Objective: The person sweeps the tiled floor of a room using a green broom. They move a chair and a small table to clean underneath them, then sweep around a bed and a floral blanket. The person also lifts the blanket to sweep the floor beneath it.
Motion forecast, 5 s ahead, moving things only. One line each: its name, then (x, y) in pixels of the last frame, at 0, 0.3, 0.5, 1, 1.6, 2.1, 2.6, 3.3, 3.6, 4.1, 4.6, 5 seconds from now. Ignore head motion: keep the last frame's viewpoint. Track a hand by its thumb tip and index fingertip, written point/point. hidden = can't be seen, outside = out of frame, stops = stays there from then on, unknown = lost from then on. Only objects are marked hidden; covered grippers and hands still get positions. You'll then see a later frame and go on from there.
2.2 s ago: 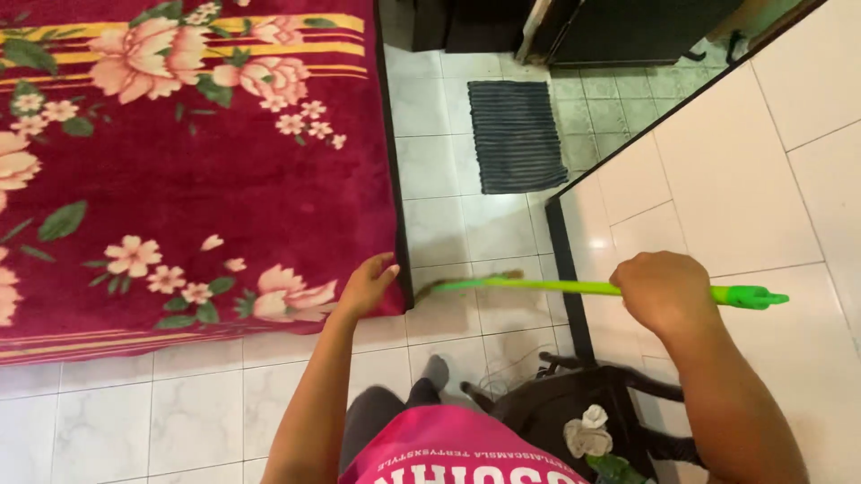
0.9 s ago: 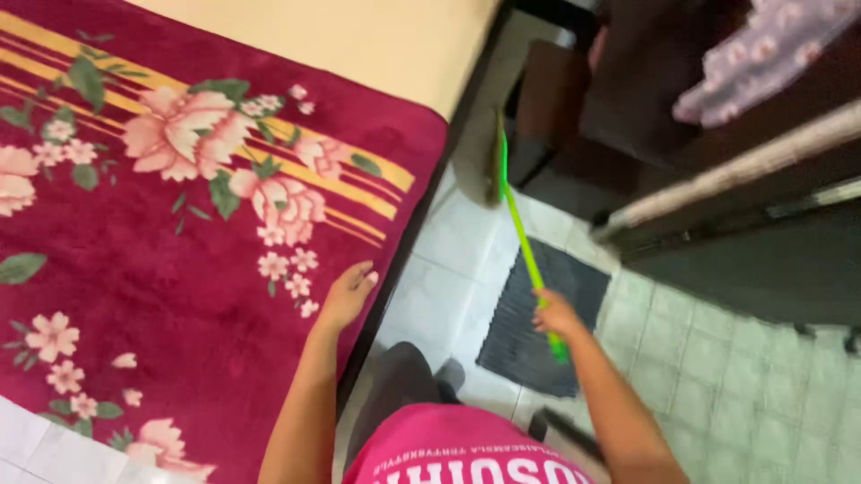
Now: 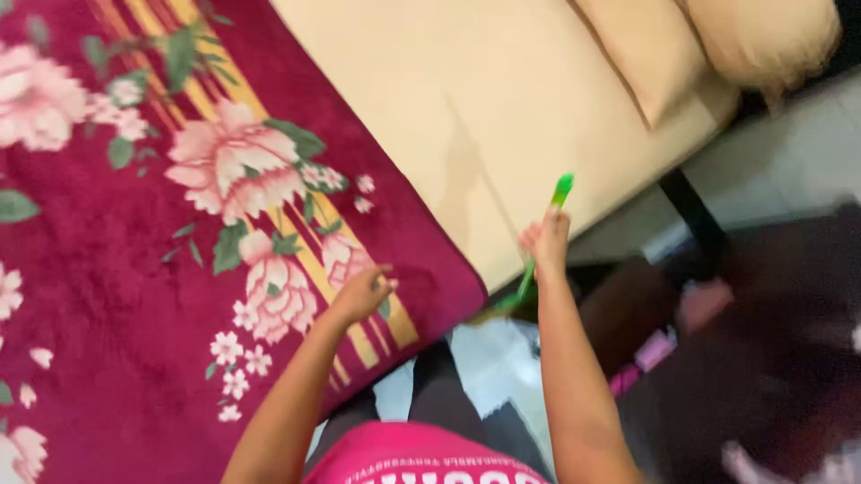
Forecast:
green broom: (533, 266) (532, 257) (534, 244) (533, 257) (533, 257) (533, 257) (533, 257) (533, 257) (533, 257) (535, 293) (532, 377) (519, 464)
maroon floral blanket: (188, 242) (188, 242) (188, 242) (200, 271) (139, 312) (132, 343) (157, 345) (145, 322) (205, 226) stops
left hand: (389, 289)/(389, 271) (386, 282)/(378, 271) (385, 287)/(379, 275) (372, 319)/(366, 306) (285, 400)/(280, 384) (271, 429)/(264, 419) (273, 409)/(267, 409) (283, 416)/(265, 413) (275, 390)/(237, 389) (369, 322)/(359, 296) (351, 347)/(360, 325) (402, 441)/(414, 418)
right hand: (557, 207)/(553, 209) (525, 219)/(541, 215) (524, 235)/(561, 232) (457, 273)/(468, 261) (324, 342)/(321, 312) (303, 439)/(274, 411) (369, 361)/(392, 350) (390, 347)/(396, 334) (483, 248)/(539, 240) (535, 250)/(536, 243) (534, 419)/(536, 414) outside

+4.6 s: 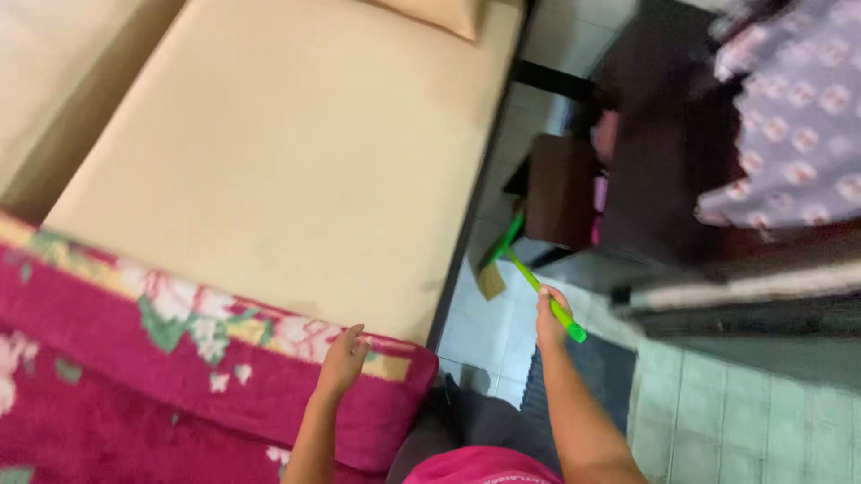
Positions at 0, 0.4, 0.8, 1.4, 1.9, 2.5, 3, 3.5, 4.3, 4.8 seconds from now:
green broom: (527, 274) (565, 339) (570, 435) (517, 483) (509, 475) (634, 450) (532, 387) (498, 430) outside outside
left hand: (367, 347)/(363, 329) (459, 382)/(457, 362) outside/(469, 474) outside outside outside outside outside outside outside
right hand: (542, 292)/(541, 288) (615, 372)/(613, 363) outside outside outside outside (554, 469)/(559, 445) outside outside outside

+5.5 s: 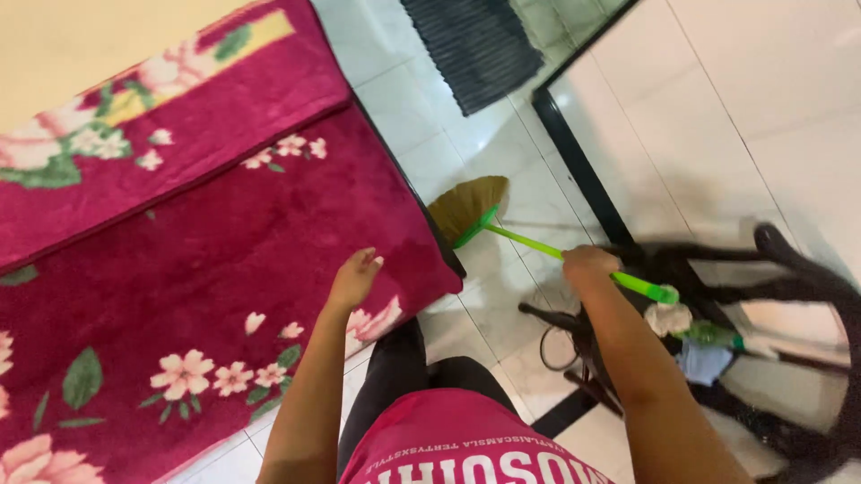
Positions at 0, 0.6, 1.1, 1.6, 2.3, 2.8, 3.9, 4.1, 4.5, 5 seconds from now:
green broom: (538, 246) (533, 393) outside outside outside outside outside outside outside outside
left hand: (381, 262)/(374, 253) (422, 379)/(418, 362) (379, 438)/(384, 413) outside/(349, 458) outside outside outside outside outside outside
right hand: (574, 257)/(579, 258) (557, 433)/(552, 415) outside outside outside outside outside outside outside outside

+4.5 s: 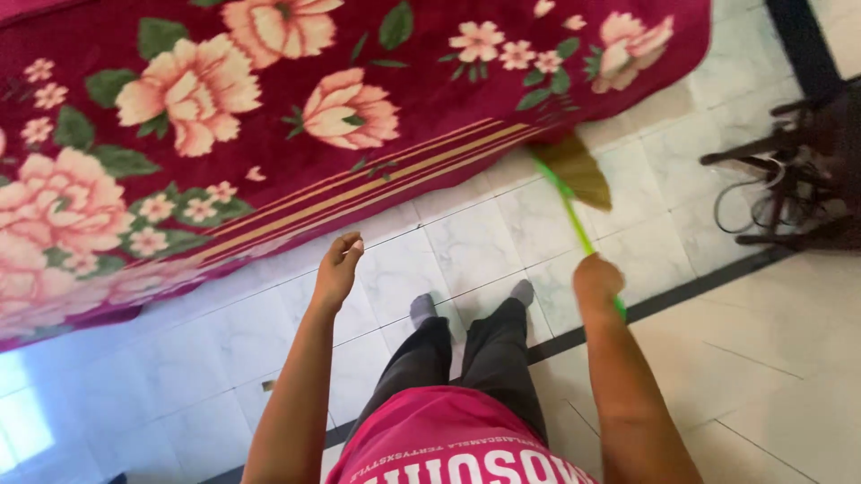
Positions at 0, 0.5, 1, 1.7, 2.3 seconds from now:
green broom: (576, 222) (473, 243) (591, 288) (471, 277) (637, 242)
left hand: (360, 246)/(358, 235) (335, 257)/(336, 248) (385, 228)/(387, 220) (379, 231)/(380, 224) (489, 165)/(487, 165)
right hand: (592, 261)/(597, 259) (504, 265)/(502, 256) (669, 316)/(658, 293) (510, 294)/(509, 301) (714, 279)/(700, 281)

